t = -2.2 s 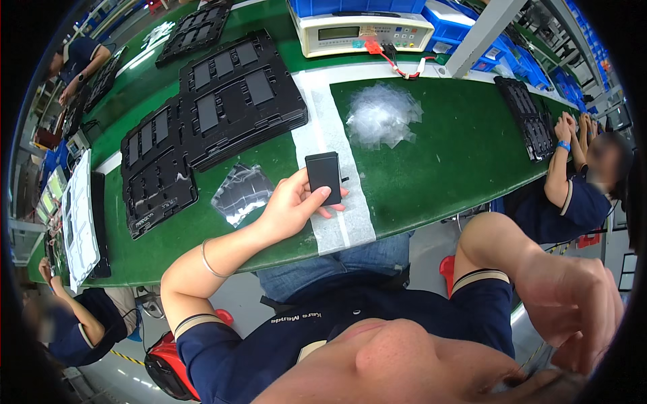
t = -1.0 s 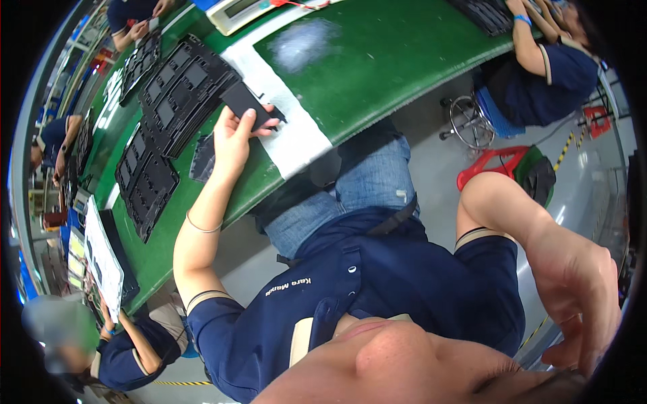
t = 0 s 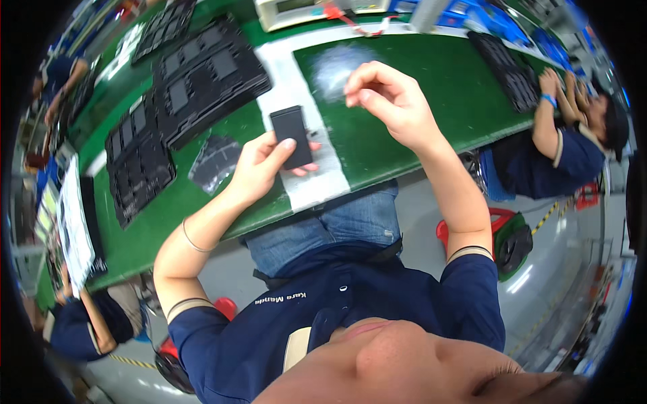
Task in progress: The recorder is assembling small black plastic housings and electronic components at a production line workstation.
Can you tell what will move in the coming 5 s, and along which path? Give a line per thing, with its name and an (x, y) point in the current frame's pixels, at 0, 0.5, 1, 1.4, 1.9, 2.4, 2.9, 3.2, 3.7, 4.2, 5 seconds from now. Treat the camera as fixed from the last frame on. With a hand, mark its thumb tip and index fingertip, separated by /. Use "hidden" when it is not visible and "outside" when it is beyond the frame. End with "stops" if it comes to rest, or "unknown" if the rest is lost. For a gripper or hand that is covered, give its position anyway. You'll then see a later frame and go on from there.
black rectangular battery pack: (291, 137) (289, 147) (289, 146) (282, 141) (288, 143) (288, 144) (284, 137) (294, 131) (323, 99) (277, 132) (281, 140)
left hand: (288, 139)/(304, 135) (288, 152)/(310, 150) (287, 150)/(310, 152) (283, 146)/(298, 145) (287, 147)/(303, 147) (286, 146)/(302, 149) (279, 143)/(297, 147) (289, 159)/(288, 139) (293, 173)/(291, 130) (273, 131)/(285, 137) (282, 137)/(287, 159)
right hand: (360, 91)/(350, 91) (297, 107)/(262, 119) (299, 105)/(265, 115) (295, 96)/(284, 114) (286, 100)/(289, 117) (285, 122)/(286, 121) (298, 159)/(272, 139) (315, 145)/(290, 117) (341, 96)/(305, 113) (292, 126)/(281, 93) (289, 134)/(281, 105)

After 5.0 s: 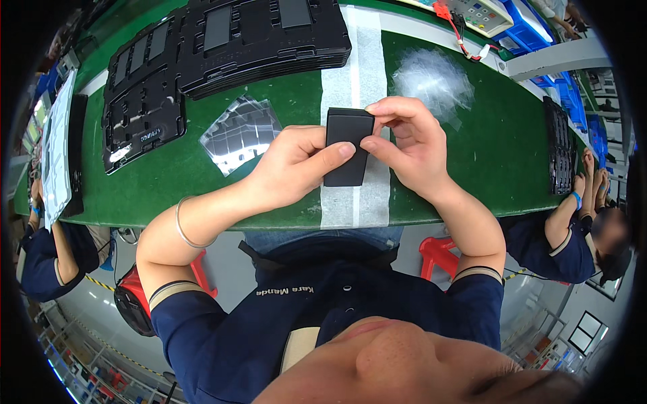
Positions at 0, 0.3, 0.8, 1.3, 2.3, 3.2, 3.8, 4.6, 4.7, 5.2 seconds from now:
black rectangular battery pack: (348, 147) (348, 146) (345, 162) (403, 145) (395, 164) (393, 164) (392, 159) (345, 219) (345, 221) (348, 215)
small black tabbed tape piece: (356, 149) (356, 149) (356, 149) (356, 149) (357, 166) (356, 164) (357, 160) (350, 187) (350, 193) (354, 200)
small black tabbed tape piece: hidden hidden hidden (341, 132) (340, 144) (340, 140) (341, 136) (355, 174) (357, 181) (372, 156)
left hand: (351, 145)/(342, 169) (349, 146)/(351, 163) (349, 180)/(359, 168) (324, 191)/(346, 161) (314, 202)/(335, 173) (320, 193)/(336, 172) (321, 194)/(340, 169) (344, 210)/(349, 204) (344, 213)/(347, 207) (344, 215)/(344, 199)
right hand: (360, 143)/(370, 106) (363, 146)/(369, 97) (373, 198)/(343, 159) (411, 167)/(401, 136) (408, 184)/(394, 156) (407, 184)/(394, 154) (407, 180)/(391, 145) (369, 199)/(375, 193) (383, 188)/(385, 189) (351, 224)/(353, 207)

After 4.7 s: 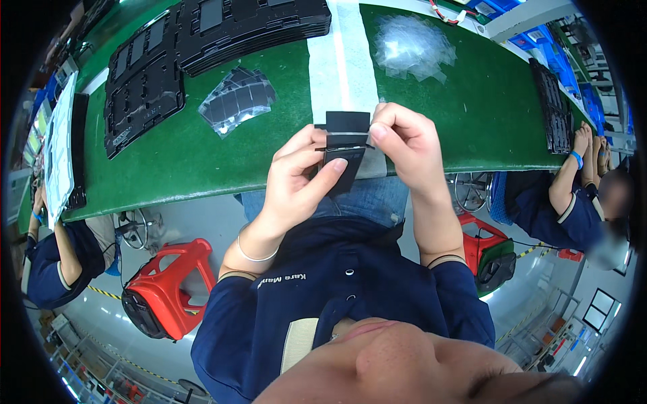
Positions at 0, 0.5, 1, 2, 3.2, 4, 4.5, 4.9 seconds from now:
black rectangular battery pack: (341, 170) (343, 163) (359, 160) (359, 148) (354, 159) (344, 165) (341, 160) (336, 157)
small black tabbed tape piece: (344, 143) (348, 149) (359, 157) hidden hidden hidden hidden hidden
small black tabbed tape piece: (347, 122) (362, 105) stops
left hand: (339, 161)/(341, 156) (339, 163)/(337, 144) (338, 164)/(334, 157) (352, 158)/(339, 122) (347, 164)/(345, 156) (341, 177)/(353, 187) (335, 170)/(351, 177) (333, 166)/(350, 169)
right hand: (374, 129)/(376, 133) (348, 173)/(347, 156) (355, 169)/(354, 153) (358, 151)/(369, 139) (356, 162)/(360, 142) (350, 172)/(347, 130) (373, 115)/(362, 136) (357, 127)/(355, 134)

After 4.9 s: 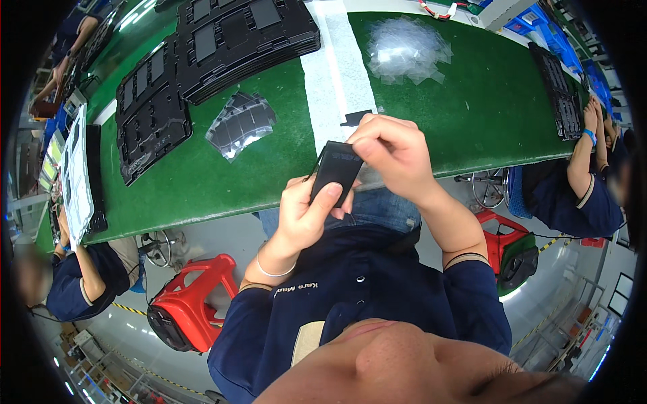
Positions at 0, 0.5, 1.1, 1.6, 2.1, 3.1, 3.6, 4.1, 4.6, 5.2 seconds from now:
black rectangular battery pack: (336, 174) (334, 169) (341, 169) (294, 143) (232, 24) stops
small black tabbed tape piece: (357, 118) (357, 118) (359, 115) (361, 113) (332, 152) (314, 77) (317, 86) (327, 96) (326, 90) (336, 117)
left hand: (336, 181)/(354, 182) (334, 178)/(358, 177) (340, 176)/(359, 180) (293, 159)/(303, 154) (223, 26)/(217, 22) (313, 79)/(320, 77) (317, 105)/(313, 108) (312, 120)/(315, 117) (311, 104)/(312, 102) (317, 111)/(311, 109)
right hand: (353, 141)/(353, 148) (360, 126)/(347, 147) (340, 127)/(338, 137) (366, 147)/(348, 122) (349, 199)/(340, 158) (342, 85)/(336, 88) (330, 109)/(335, 98) (318, 125)/(331, 115) (342, 81)/(346, 79) (397, 54)/(403, 39)

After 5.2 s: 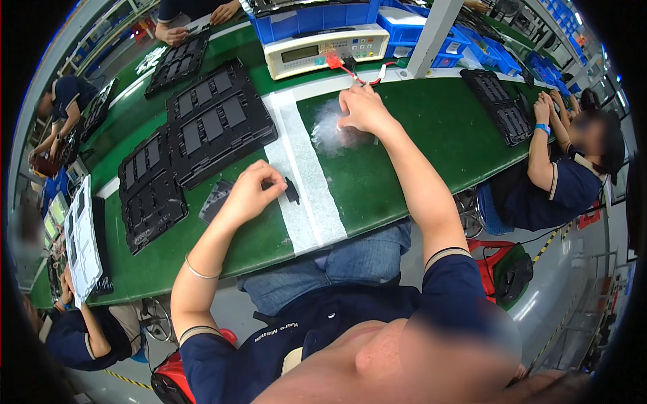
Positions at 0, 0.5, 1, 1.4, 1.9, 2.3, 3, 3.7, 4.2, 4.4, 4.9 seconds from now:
black rectangular battery pack: (192, 136) (192, 136) (192, 131) (193, 128) (234, 135) (285, 185) (286, 192) (291, 202) (291, 199) (286, 192) (285, 190)
left hand: (283, 187)/(278, 186) (286, 181)/(281, 170) (203, 132)/(189, 119) (196, 140)/(179, 114) (237, 141)/(238, 136) (288, 193)/(294, 177) (286, 194)/(300, 187) (289, 204)/(308, 201) (288, 198)/(307, 202) (287, 193)/(302, 198) (285, 191)/(299, 179)
right hand: (344, 125)/(346, 110) (329, 108)/(329, 93) (319, 117)/(318, 104) (317, 117)/(317, 105) (294, 144)/(292, 140) (291, 162)/(293, 166) (292, 170)/(296, 172) (298, 179)/(276, 178) (300, 169)/(274, 175) (298, 150)/(267, 159) (299, 163)/(291, 158)

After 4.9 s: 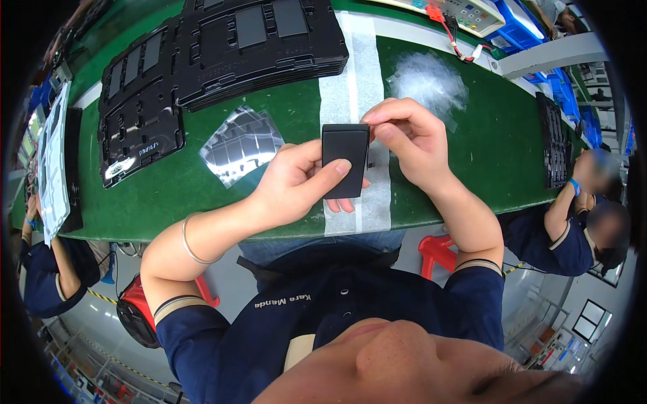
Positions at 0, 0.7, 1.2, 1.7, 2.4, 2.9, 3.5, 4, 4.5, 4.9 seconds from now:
black rectangular battery pack: (344, 161) (347, 161) (342, 154) (335, 151) (390, 155) (394, 162) (389, 166) (389, 166) (390, 165) (390, 151)
small black tabbed tape piece: (380, 170) (380, 170) (380, 170) (380, 170) (347, 145) (353, 156) hidden hidden (354, 156) (357, 142)
left hand: (343, 161)/(359, 144) (346, 158)/(354, 158) (343, 153)/(357, 149) (337, 164)/(355, 154) (318, 186)/(338, 156) (319, 189)/(335, 171) unknown
right hand: (378, 131)/(367, 120) (351, 149)/(344, 123) (367, 143)/(357, 99) (360, 171)/(338, 142) (407, 170)/(396, 147) (411, 177)/(398, 150) (405, 178)/(394, 155) (406, 180)/(394, 155) (408, 181)/(394, 155) (401, 164)/(394, 131)

